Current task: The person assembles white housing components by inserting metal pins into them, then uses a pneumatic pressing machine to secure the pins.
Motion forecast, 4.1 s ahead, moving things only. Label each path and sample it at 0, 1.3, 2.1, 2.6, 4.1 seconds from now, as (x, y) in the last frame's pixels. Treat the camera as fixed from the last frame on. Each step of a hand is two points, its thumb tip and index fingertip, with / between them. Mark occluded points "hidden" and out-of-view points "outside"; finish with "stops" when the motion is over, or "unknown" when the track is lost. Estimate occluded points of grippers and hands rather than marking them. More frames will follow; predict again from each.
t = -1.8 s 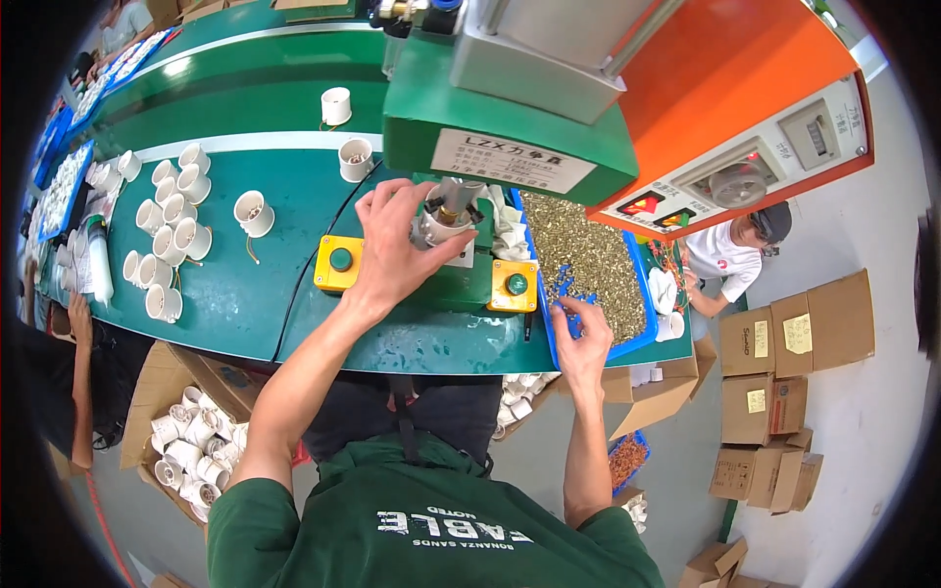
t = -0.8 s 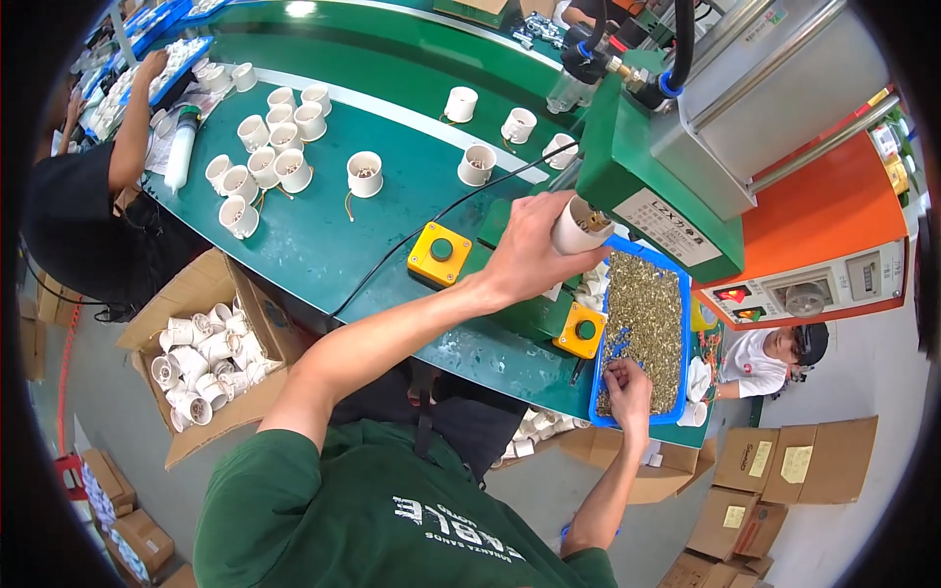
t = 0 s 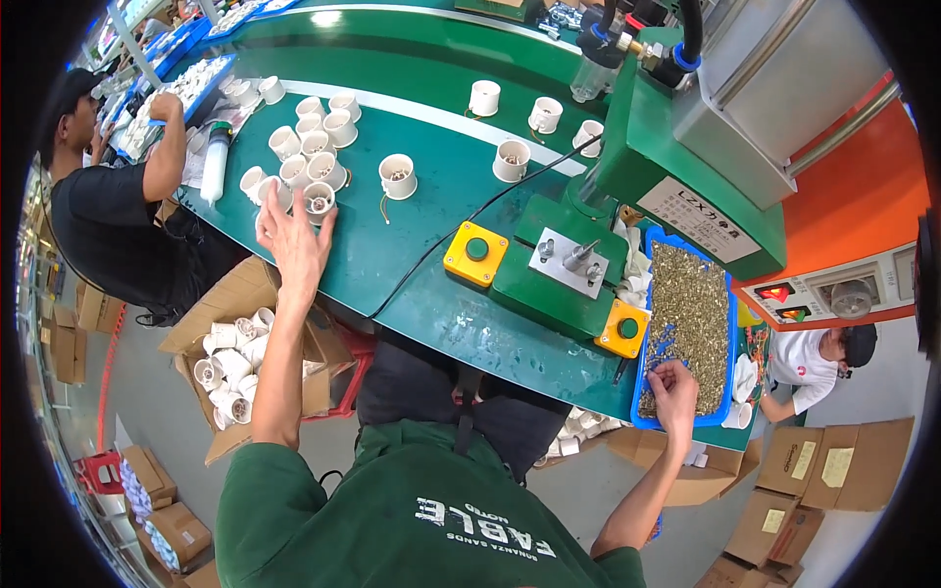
white cylindrical housing: (484, 98) (469, 92) (580, 216) (581, 221) (587, 248)
left hand: (331, 214)/(298, 187) (480, 103)/(456, 85) (555, 191)/(568, 199) (562, 227)/(570, 180) (470, 256)/(470, 244)
right hand: (651, 376)/(656, 375) (660, 387)/(663, 381) (660, 372)/(663, 369) (659, 368)/(661, 366) (629, 311)/(635, 303)

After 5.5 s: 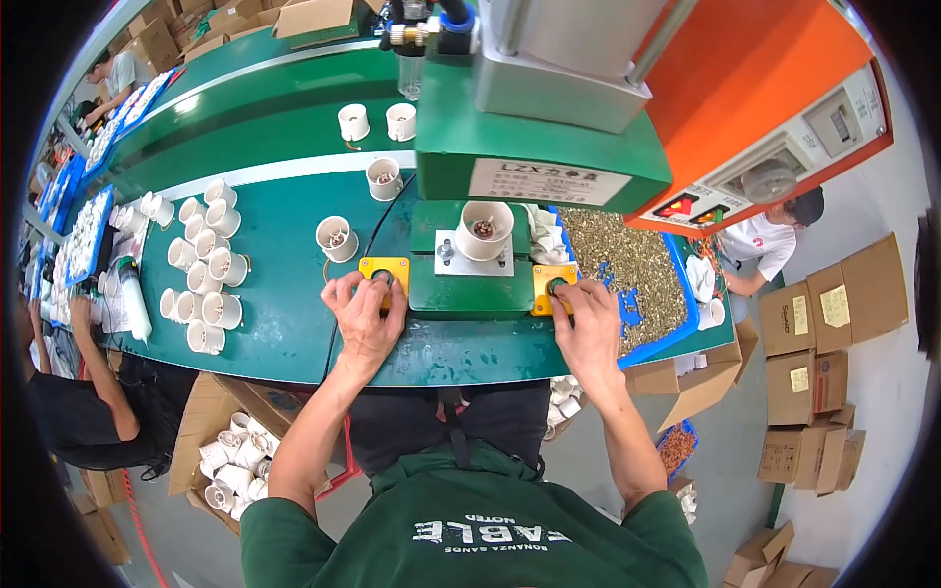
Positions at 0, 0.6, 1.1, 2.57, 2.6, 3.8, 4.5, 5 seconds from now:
white cylindrical housing: (484, 229) (483, 235) (480, 220) (258, 248) stops
white cylindrical housing: (353, 122) (353, 122) (353, 122) hidden hidden (474, 216) (482, 228) (482, 228)
left hand: (394, 286)/(387, 281) (493, 255)/(458, 201) (494, 237)/(467, 193) (343, 154)/(341, 143) (353, 171)/(351, 156) (456, 240)/(450, 183) (364, 297)/(366, 291) (370, 299)/(369, 284)
right hand: (558, 301)/(561, 293) (568, 311)/(572, 299) (612, 323)/(620, 303) (616, 312)/(619, 308) (615, 310)/(617, 306) (608, 310)/(610, 307) (553, 317)/(549, 298) (561, 300)/(564, 289)

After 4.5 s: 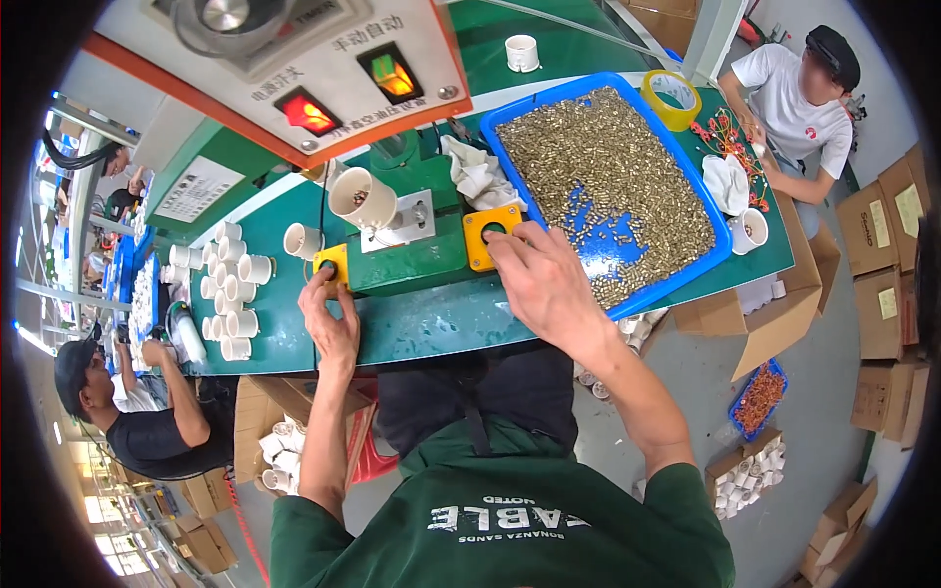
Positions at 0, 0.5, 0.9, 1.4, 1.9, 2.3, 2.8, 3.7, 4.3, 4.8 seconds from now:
white cylindrical housing: (362, 198) (362, 198) (362, 198) (362, 198) (362, 198) (362, 198) (362, 198) (362, 198) (358, 187) (260, 244)
left hand: (338, 287)/(329, 283) (347, 287)/(332, 275) (357, 279)/(339, 266) (372, 272)/(350, 260) (379, 279)/(353, 266) (380, 286)/(354, 270) (384, 290)/(359, 274) (367, 264)/(343, 260) (384, 177)/(360, 160) (301, 228)/(268, 223)
right hand: (509, 270)/(494, 250) (511, 249)/(512, 236) (444, 210)/(444, 201) (405, 173)/(412, 161) (423, 170)/(430, 159) (411, 183)/(422, 171) (414, 187)/(429, 176) (505, 256)/(503, 231) (601, 246)/(599, 233) (626, 236)/(624, 230)

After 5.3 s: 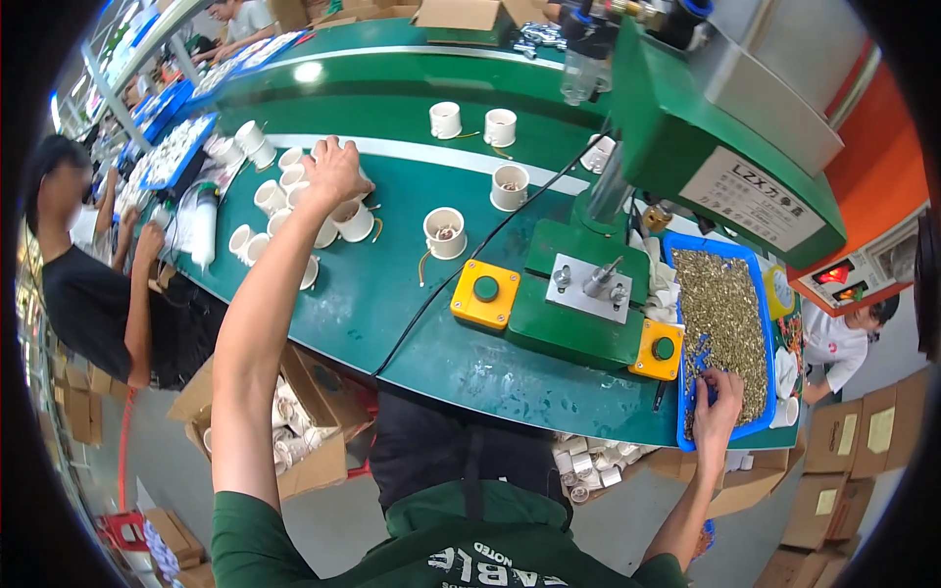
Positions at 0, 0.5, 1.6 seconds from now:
white cylindrical housing: (445, 119) (433, 121) (622, 242)
left hand: (367, 190)/(348, 154) (433, 130)/(412, 106) (558, 191)/(565, 195)

